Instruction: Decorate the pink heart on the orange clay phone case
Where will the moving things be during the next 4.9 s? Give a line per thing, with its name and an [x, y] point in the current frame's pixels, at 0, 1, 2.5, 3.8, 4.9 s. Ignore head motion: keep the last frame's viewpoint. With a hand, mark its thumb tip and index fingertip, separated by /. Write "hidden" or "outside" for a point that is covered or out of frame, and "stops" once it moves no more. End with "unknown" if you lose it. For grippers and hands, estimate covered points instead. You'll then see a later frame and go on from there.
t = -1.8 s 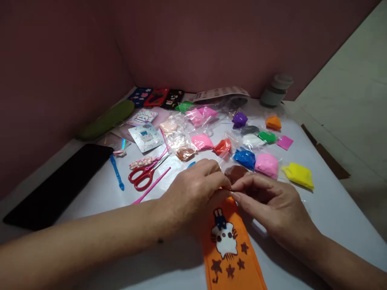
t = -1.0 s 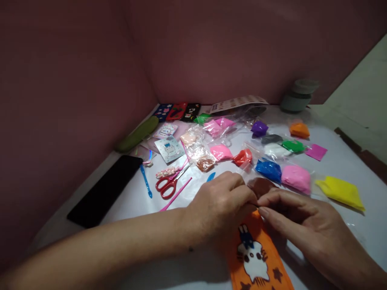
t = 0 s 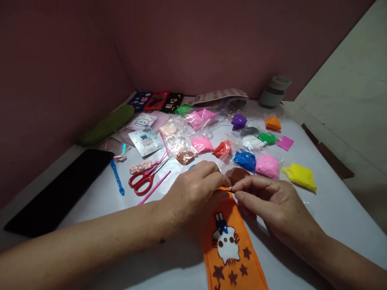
right hand: [231, 193]/[231, 198] [232, 196]/[232, 201] [237, 180]/[233, 181] [235, 188]/[236, 193] [235, 190]/[237, 200]

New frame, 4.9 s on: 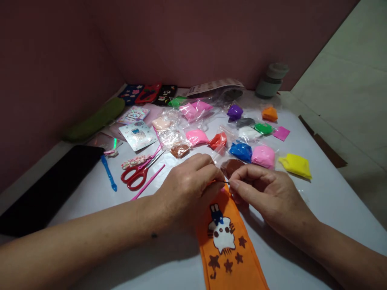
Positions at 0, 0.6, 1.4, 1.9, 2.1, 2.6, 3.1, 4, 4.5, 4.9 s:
left hand: [222, 180]/[221, 185] [224, 182]/[222, 186] [224, 182]/[221, 188] [219, 178]/[222, 182] [211, 169]/[216, 172] [208, 171]/[215, 173] [213, 174]/[218, 177] stops
right hand: [229, 181]/[232, 191] [227, 185]/[226, 189] [229, 188]/[230, 191] [230, 182]/[231, 192] [230, 184]/[232, 192] [231, 185]/[231, 191] [230, 184]/[229, 189] [223, 188]/[225, 190] stops

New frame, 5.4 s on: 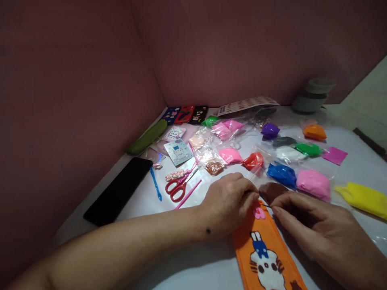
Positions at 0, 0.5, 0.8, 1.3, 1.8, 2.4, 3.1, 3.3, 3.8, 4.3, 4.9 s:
long thin black clay strip: [267, 205] [270, 203] [272, 202] [273, 206] [272, 206] [273, 207] [268, 203] [268, 206] [271, 202] [291, 218] [323, 242]
left hand: [255, 194]/[258, 198] [248, 177]/[255, 183] [263, 193]/[267, 192] [266, 206]/[270, 210] [268, 205]/[270, 212] [269, 206]/[267, 212] [271, 210]/[271, 207] [267, 205]/[269, 209] [259, 196]/[263, 202] [257, 179]/[256, 194] [288, 210]/[272, 221]
right hand: [269, 209]/[273, 215] [277, 203]/[276, 213] [279, 205]/[279, 214] [278, 215]/[273, 207] [275, 211]/[275, 218] [277, 209]/[277, 221] [277, 204]/[278, 220] [276, 207]/[275, 218] [274, 201]/[274, 212] [281, 194]/[277, 209] [330, 237]/[320, 230]

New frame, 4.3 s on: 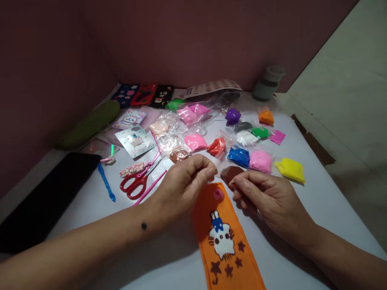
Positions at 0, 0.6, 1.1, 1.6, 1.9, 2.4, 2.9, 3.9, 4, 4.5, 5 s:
long thin black clay strip: [241, 196] [260, 208] [261, 212] stops
tiny black clay piece: hidden hidden hidden hidden hidden hidden hidden [236, 200] [239, 207] [242, 209] [242, 204]
left hand: [214, 168]/[213, 183] [236, 196]/[222, 208] [234, 191]/[231, 206] [240, 204]/[230, 215] [231, 186]/[237, 208] [233, 185]/[233, 205] [236, 189]/[236, 206] [249, 226]/[244, 228] [247, 221]/[242, 226] [244, 212]/[240, 223] [246, 207]/[240, 221]
right hand: [235, 179]/[232, 191] [266, 207]/[260, 203] [255, 201]/[244, 198] [232, 204]/[228, 196] [242, 187]/[243, 198] [247, 182]/[244, 180] [245, 191]/[255, 201] [239, 205]/[243, 206] [238, 204]/[241, 206] [246, 206]/[242, 203] [245, 199]/[235, 192]

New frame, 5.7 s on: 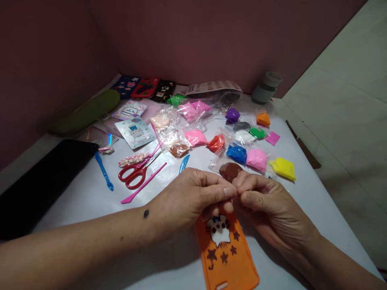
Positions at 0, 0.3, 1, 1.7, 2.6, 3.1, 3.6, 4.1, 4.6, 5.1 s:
tiny black clay piece: hidden hidden [253, 185] hidden [155, 234] [159, 250] [162, 254] [166, 258] [151, 256] [156, 247]
left hand: [241, 191]/[237, 211] [238, 187]/[240, 207] [235, 180]/[237, 197] unknown
right hand: [241, 196]/[245, 196] [245, 199]/[253, 199] [249, 186]/[243, 189] [154, 247]/[157, 257] [144, 285]/[154, 225] outside/[161, 256] outside/[156, 247] outside/[165, 265] outside/[165, 234] outside/[160, 240]

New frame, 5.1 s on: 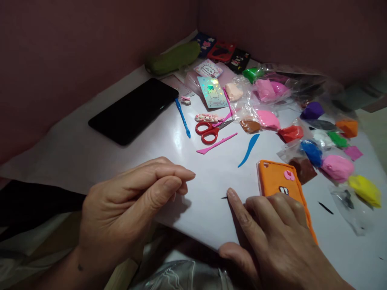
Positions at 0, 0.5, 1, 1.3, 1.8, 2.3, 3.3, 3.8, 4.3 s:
tiny black clay piece: [226, 197] [223, 189] [221, 185] [221, 184] [223, 180] [223, 179] [224, 176] [223, 177] [223, 179]
right hand: [220, 245]/[228, 193] [219, 249]/[227, 184] [212, 236]/[223, 181] [212, 237]/[222, 182] [214, 224]/[224, 175] [219, 227]/[229, 175] [214, 218]/[225, 174] [213, 220]/[224, 174] [210, 231]/[224, 179]

